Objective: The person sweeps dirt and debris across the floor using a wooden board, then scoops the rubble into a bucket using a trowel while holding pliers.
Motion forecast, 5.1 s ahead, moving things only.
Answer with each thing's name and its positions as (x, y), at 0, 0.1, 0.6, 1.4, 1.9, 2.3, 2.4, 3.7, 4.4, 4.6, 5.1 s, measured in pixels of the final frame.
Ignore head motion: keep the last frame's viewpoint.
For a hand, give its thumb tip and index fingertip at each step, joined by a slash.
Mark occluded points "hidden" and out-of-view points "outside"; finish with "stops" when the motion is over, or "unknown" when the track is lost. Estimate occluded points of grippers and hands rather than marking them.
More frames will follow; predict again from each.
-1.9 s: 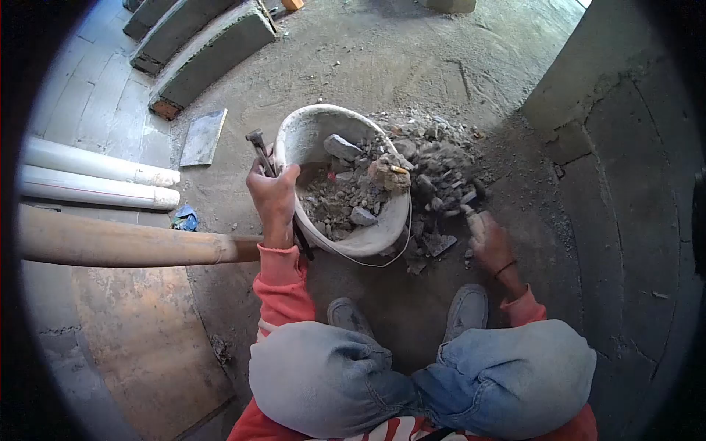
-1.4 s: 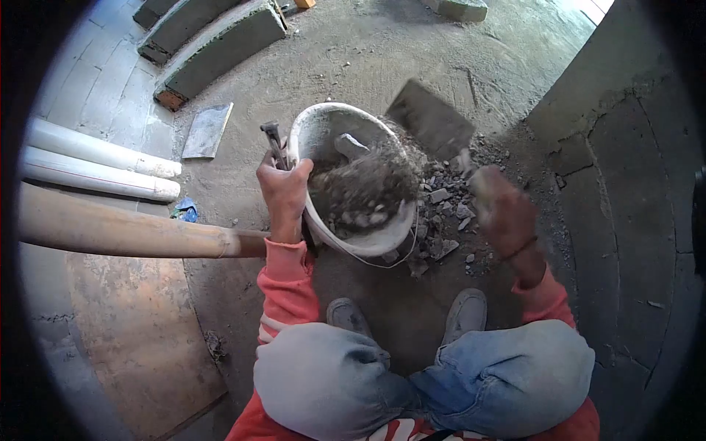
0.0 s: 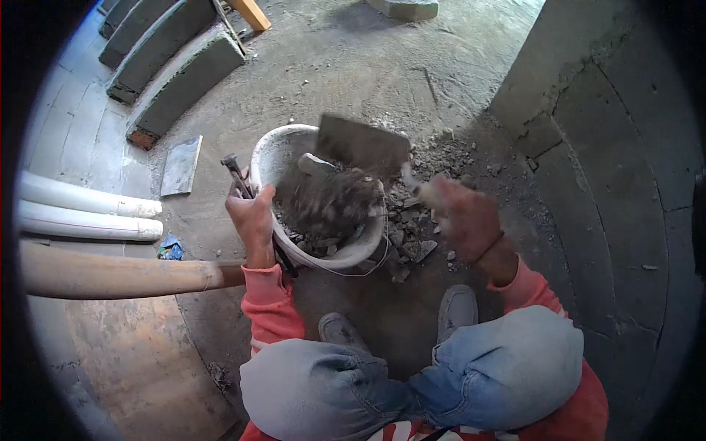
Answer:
metal trowel with wooden handle: (372, 149) (432, 129) (498, 171) (406, 152) (521, 210) (433, 233) (407, 228) (425, 89) (403, 164) (408, 174) (381, 144)
white plastic bucket: (317, 196) (316, 198) (315, 198) (314, 200) (310, 203) (312, 200) (313, 201) (304, 204) stops
dark metal chisels: (239, 181) (237, 183) (235, 183) (238, 188) (230, 198) (231, 191) (234, 190) (226, 210) (227, 206) stops
left hand: (268, 184)/(257, 168) (266, 186)/(255, 171) (265, 187)/(254, 171) (267, 190)/(255, 177) (258, 199)/(245, 182) (260, 193)/(250, 179) (262, 191)/(251, 176) (253, 209)/(240, 195) (254, 203)/(241, 189) (254, 204)/(241, 191) (259, 205)/(246, 193)
right hand: (451, 203)/(440, 186) (482, 190)/(474, 173) (499, 222)/(507, 205) (441, 219)/(441, 195) (516, 247)/(519, 235) (449, 275)/(450, 258) (429, 262)/(431, 245) (455, 113)/(456, 103) (434, 170)/(425, 161) (441, 188)/(434, 175) (452, 184)/(441, 158)

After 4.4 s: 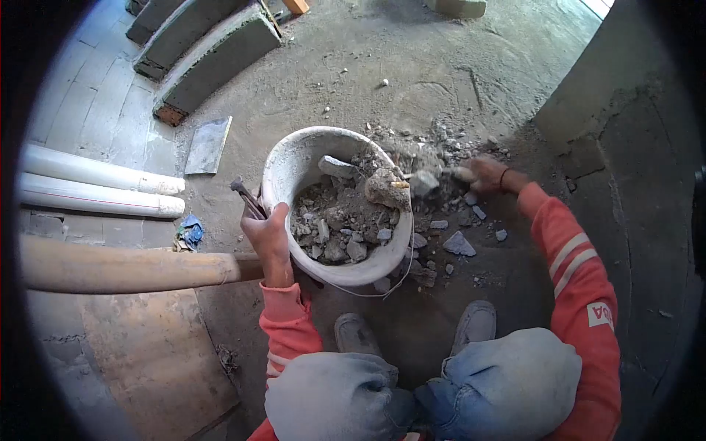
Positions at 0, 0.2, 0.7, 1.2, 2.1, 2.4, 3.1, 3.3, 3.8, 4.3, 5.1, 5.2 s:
metal trowel with wooden handle: (441, 171) (446, 183) (427, 158) (533, 129) (439, 207) (455, 192) (499, 87) (515, 79) (504, 79) (455, 107) (409, 93) (424, 65)
dark metal chisels: (252, 202) (252, 204) (257, 201) (254, 214) (255, 212) (254, 212) (251, 218) (251, 219) (249, 216) (248, 214) stops
left hand: (281, 202)/(269, 185) (281, 203)/(268, 186) (287, 205)/(273, 189) (283, 209)/(268, 196) (286, 209)/(270, 197) (287, 211)/(270, 195) (282, 214)/(267, 200) (279, 215)/(264, 205) (279, 214)/(260, 201) (279, 210)/(260, 198) (277, 208)/(258, 195) (279, 206)/(261, 191)
right hand: (473, 181)/(465, 170) (479, 202)/(473, 187) (498, 214)/(490, 183) (549, 176)/(554, 162) (456, 247)/(459, 230) (484, 242)/(489, 226) (522, 128)/(524, 117) (532, 110)/(536, 104) (518, 116)/(521, 109) (494, 141)/(495, 127) (460, 109)/(451, 99) (459, 92)/(453, 82)

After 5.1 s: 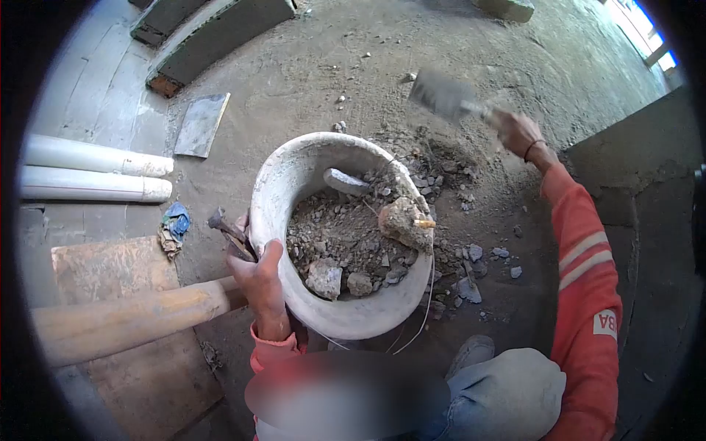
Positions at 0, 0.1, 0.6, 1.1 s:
metal trowel with wooden handle: (445, 97) (466, 66) (412, 137) (512, 149)
right hand: (500, 128)/(491, 113) (500, 107)/(496, 92) (480, 151)/(467, 144) (541, 202)/(540, 185)

